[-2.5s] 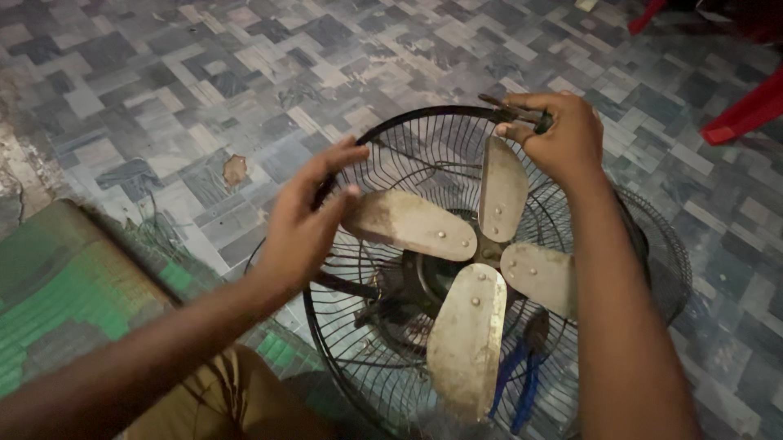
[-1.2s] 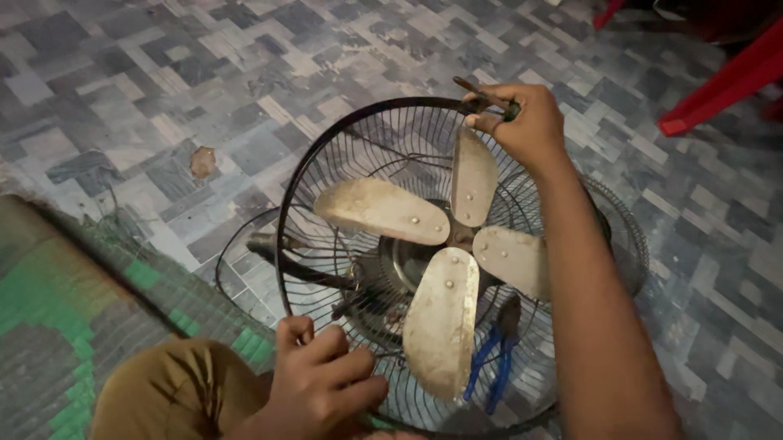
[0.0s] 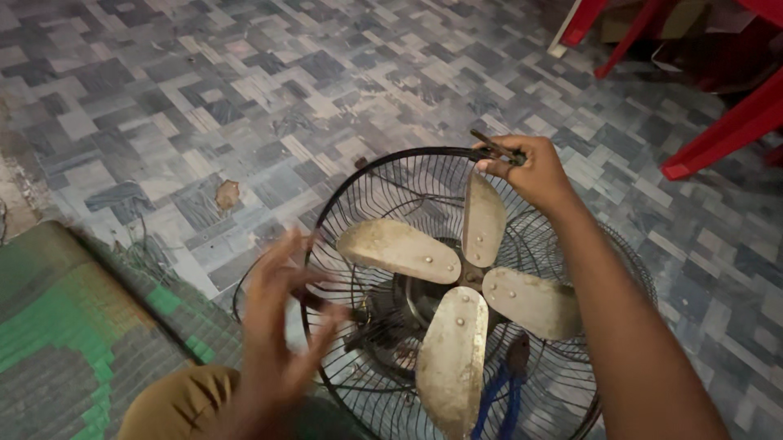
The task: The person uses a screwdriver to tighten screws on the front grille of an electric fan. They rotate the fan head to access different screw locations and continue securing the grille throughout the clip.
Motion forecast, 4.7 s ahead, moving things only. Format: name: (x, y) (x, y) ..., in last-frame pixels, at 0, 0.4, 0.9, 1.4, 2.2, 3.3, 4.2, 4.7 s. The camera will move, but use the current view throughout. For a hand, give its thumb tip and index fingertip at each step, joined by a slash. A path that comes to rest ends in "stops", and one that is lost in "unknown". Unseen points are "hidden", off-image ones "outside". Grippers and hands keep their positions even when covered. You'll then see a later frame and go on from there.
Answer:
green-handled screwdriver: (505, 152) (500, 154) (580, 142) (626, 278) (670, 240) (646, 197) (665, 251) (632, 223)
left hand: (340, 307)/(319, 264) (430, 164)/(421, 150) (412, 167)/(422, 170) stops
right hand: (480, 170)/(478, 150) (476, 171)/(478, 150) (545, 158)/(549, 140) (581, 250)/(578, 256) (625, 236)/(626, 242) (610, 198)/(615, 200) (643, 255)/(654, 260) (616, 232)/(629, 240)

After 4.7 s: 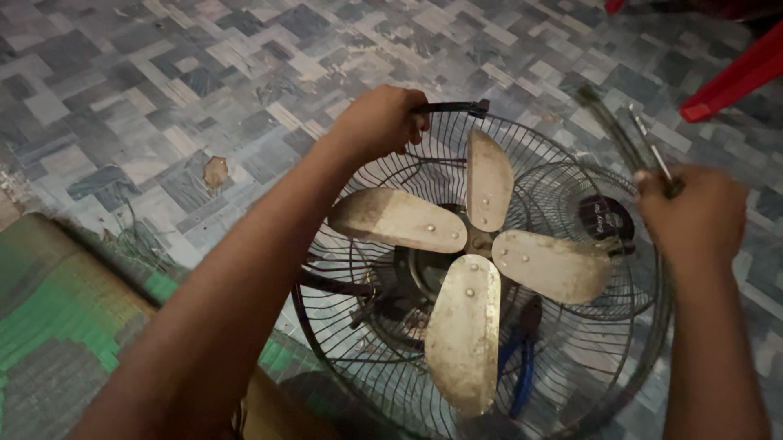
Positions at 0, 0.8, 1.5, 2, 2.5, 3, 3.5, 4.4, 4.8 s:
green-handled screwdriver: (663, 169) (724, 223) (779, 195) (724, 217) (744, 239) (711, 228) (740, 256) (671, 188) (652, 171)
right hand: (644, 179)/(659, 188) (705, 231)/(717, 245) (749, 230)/(736, 248) (693, 232)/(709, 236) (731, 253)/(734, 263) (704, 242)/(714, 248) (736, 277)/(735, 281) (669, 197)/(673, 194) (625, 170)/(627, 174)

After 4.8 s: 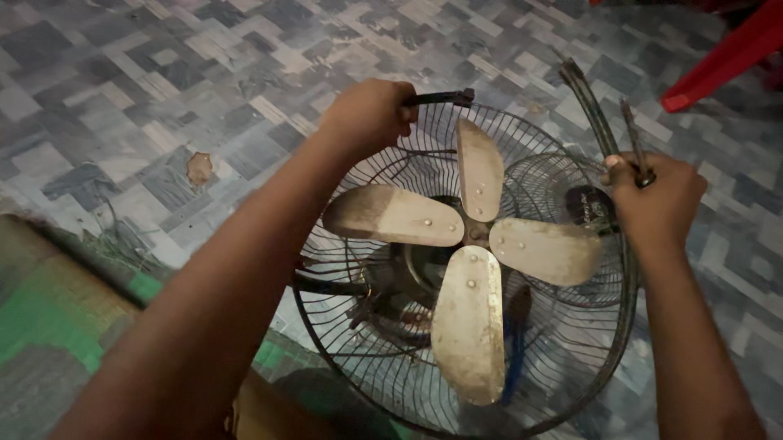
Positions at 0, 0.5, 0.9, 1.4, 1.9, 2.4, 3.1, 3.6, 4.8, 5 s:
green-handled screwdriver: (640, 159) (615, 151) (622, 138) (566, 127) (530, 109) (525, 112) (531, 96) stops
black fan grille rim ring: (443, 97) (442, 99) (444, 95) (447, 95) (453, 99) (459, 92) stops
left hand: (406, 113)/(409, 118) (407, 118)/(408, 111) (409, 117)/(411, 113) (410, 114)/(413, 112) (417, 121)/(435, 102) (450, 108)/(445, 100) (446, 94)/(446, 103) (445, 95)/(449, 103) (448, 94)/(452, 93) (448, 96)/(452, 93)
right hand: (613, 158)/(615, 162) (587, 158)/(591, 156) (585, 152)/(585, 149) (539, 133)/(551, 131) (502, 120)/(516, 111) (499, 116)/(512, 110) (497, 108)/(513, 117) stops

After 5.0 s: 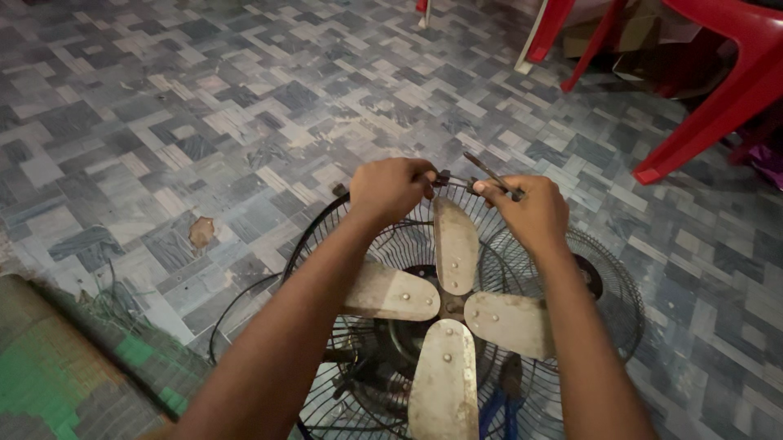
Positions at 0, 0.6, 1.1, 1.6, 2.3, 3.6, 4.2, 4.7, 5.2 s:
green-handled screwdriver: (502, 182) (502, 183) (498, 184) (491, 181) (502, 174) (512, 177) (513, 175) (497, 169) (488, 160)
left hand: (430, 177)/(434, 174) (430, 175)/(432, 180) (426, 175)/(432, 175) (427, 177)/(437, 170) (424, 172)/(436, 164) (432, 172)/(444, 168) (440, 185)/(449, 174) (439, 184)/(447, 178) (436, 189)/(446, 185)
right hand: (474, 189)/(488, 196) (474, 189)/(487, 193) (471, 190)/(484, 190) (466, 191)/(472, 180) (474, 185)/(478, 176) (479, 183)/(482, 174) (479, 183)/(484, 175) (472, 181)/(477, 173) (465, 180)/(471, 177)

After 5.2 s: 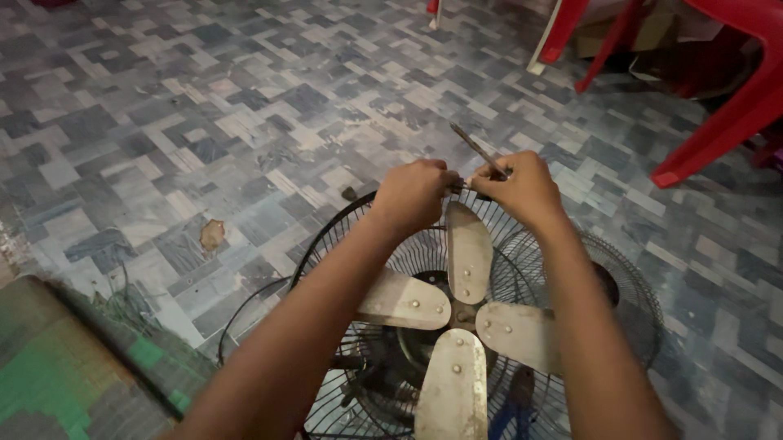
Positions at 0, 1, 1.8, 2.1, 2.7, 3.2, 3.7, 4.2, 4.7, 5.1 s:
green-handled screwdriver: (495, 165) (509, 169) (533, 170) (530, 175) (555, 168) (539, 164) (526, 169) (520, 167) (522, 166) (515, 166)
right hand: (472, 185)/(478, 181) (497, 204)/(488, 173) (497, 196)/(494, 186) (497, 196)/(498, 191) (510, 182)/(513, 175) (501, 187)/(503, 180) (493, 192)/(498, 184) (489, 198)/(500, 184) stops

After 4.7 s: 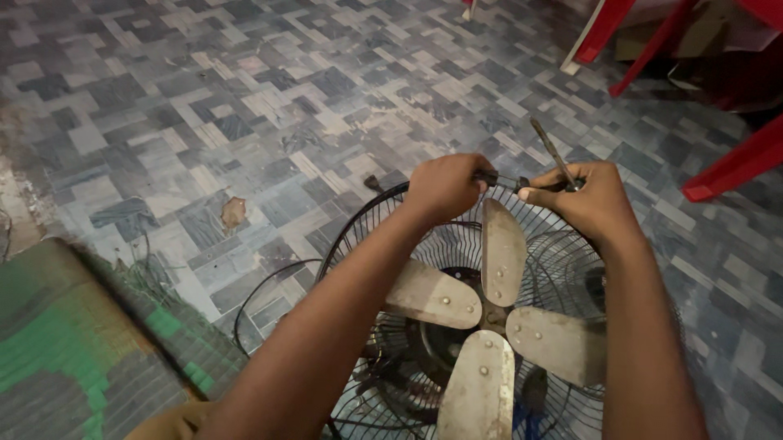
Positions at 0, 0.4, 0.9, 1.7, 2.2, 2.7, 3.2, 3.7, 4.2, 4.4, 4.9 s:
green-handled screwdriver: (564, 171) (555, 171) (545, 167) (548, 166) (548, 170) (568, 165) (565, 164) (574, 168) (564, 152) (569, 160) (566, 159)
left hand: (482, 184)/(486, 174) (480, 185)/(488, 173) (481, 186)/(491, 171) (484, 189)/(494, 173) (484, 189)/(498, 170) (486, 186)/(495, 178) (485, 189)/(494, 176) (482, 184)/(490, 175) (458, 171)/(480, 166) (464, 164)/(488, 152) (474, 171)/(489, 162)
right hand: (523, 198)/(533, 188) (523, 200)/(535, 189) (511, 182)/(538, 194) (510, 184)/(538, 193) (508, 184)/(534, 190) (525, 174)/(547, 189) (521, 175)/(543, 186) (528, 176)/(552, 189) (523, 163)/(546, 180) stops

